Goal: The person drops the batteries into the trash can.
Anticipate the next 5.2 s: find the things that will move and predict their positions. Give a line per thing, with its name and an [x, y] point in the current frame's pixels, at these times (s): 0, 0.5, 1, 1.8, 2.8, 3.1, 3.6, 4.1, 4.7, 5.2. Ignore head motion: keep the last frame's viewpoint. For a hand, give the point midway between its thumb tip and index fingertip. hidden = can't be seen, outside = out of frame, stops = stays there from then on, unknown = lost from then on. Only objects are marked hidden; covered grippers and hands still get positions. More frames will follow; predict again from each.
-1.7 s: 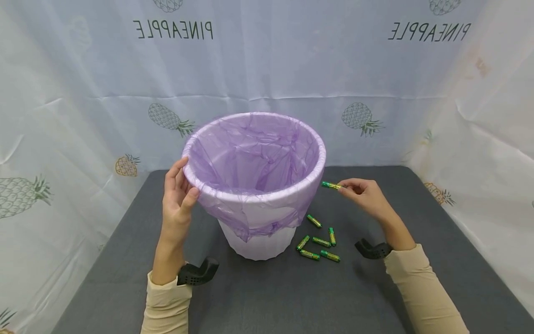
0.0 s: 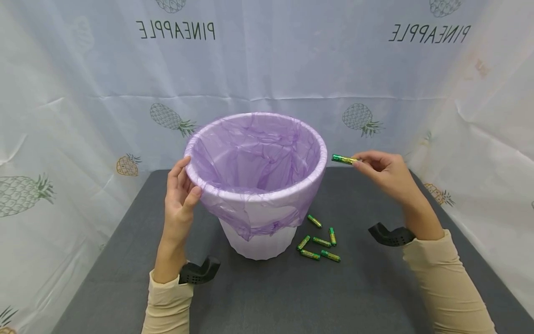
green and yellow battery: [345, 160] [344, 152] [331, 149] [314, 156] hidden hidden hidden hidden hidden hidden
right hand: [357, 164] [356, 157] [344, 155] [325, 153] [336, 178] [339, 188] [339, 197] [336, 208] [335, 219] [335, 232]

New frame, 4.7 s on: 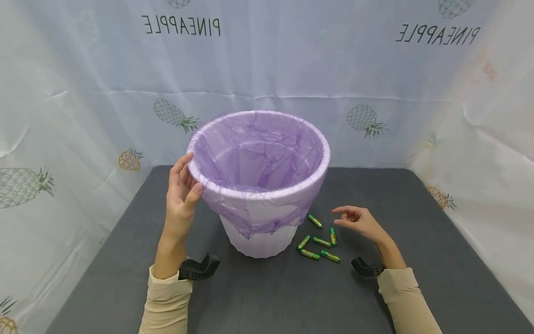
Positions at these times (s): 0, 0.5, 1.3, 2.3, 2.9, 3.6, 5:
green and yellow battery: [333, 238] [333, 238] [332, 236] [335, 227] [338, 212] [341, 200] [346, 174]
right hand: [336, 220] [336, 232] [334, 240] [335, 230] [338, 216] [340, 204] [346, 177]

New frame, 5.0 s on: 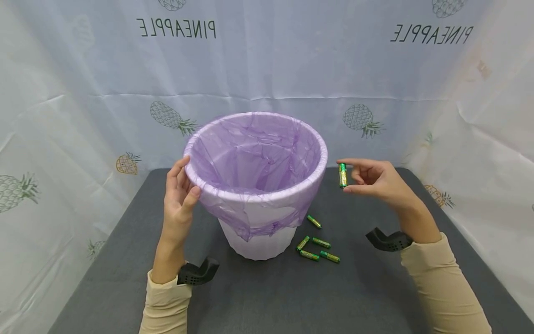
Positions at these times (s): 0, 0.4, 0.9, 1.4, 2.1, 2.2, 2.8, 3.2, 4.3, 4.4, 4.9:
green and yellow battery: [343, 175] [341, 168] [340, 163] [331, 157] [320, 152] [318, 153] hidden hidden hidden hidden hidden
right hand: [343, 178] [343, 171] [340, 166] [331, 159] [320, 154] [319, 153] [328, 155] [335, 162] [329, 198] [327, 202] [322, 211]

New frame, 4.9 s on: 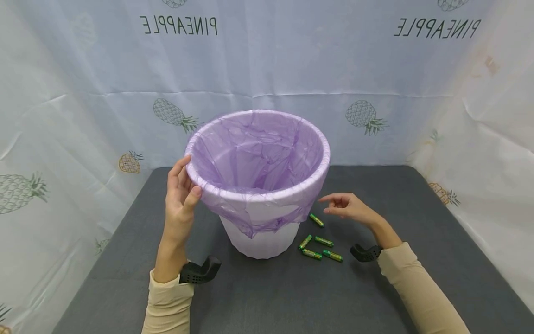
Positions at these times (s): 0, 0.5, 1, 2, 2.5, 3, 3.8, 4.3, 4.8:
green and yellow battery: [317, 220] [317, 220] [317, 220] [317, 219] [317, 217] [320, 209] [323, 198] [327, 194] [331, 187]
right hand: [324, 209] [322, 216] [317, 218] [319, 222] [319, 220] [322, 213] [326, 200] [329, 195] [333, 189]

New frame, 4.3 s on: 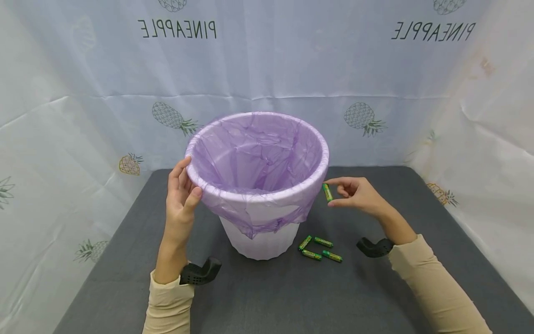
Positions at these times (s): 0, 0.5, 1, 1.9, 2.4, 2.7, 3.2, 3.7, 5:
green and yellow battery: [328, 193] [332, 184] [338, 176] [332, 157] [323, 149] [311, 163] hidden hidden hidden
right hand: [329, 196] [333, 189] [338, 179] [334, 159] [323, 152] [323, 152] [334, 160] [336, 181] [332, 222]

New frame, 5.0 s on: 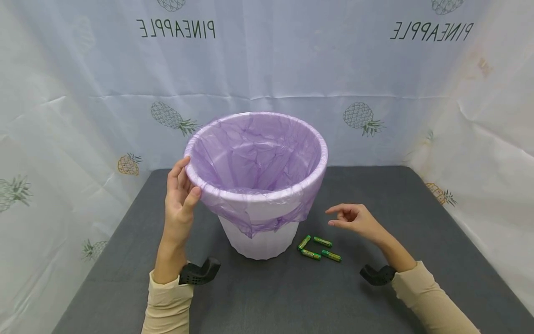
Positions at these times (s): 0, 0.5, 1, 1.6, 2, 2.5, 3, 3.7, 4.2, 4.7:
green and yellow battery: [322, 241] [322, 241] [322, 241] [322, 241] [323, 240] [323, 238] [324, 233] [328, 224] [330, 213] [332, 206]
right hand: [331, 221] [329, 231] [325, 240] [325, 244] [327, 243] [328, 243] [329, 238] [333, 228] [337, 218] [339, 211]

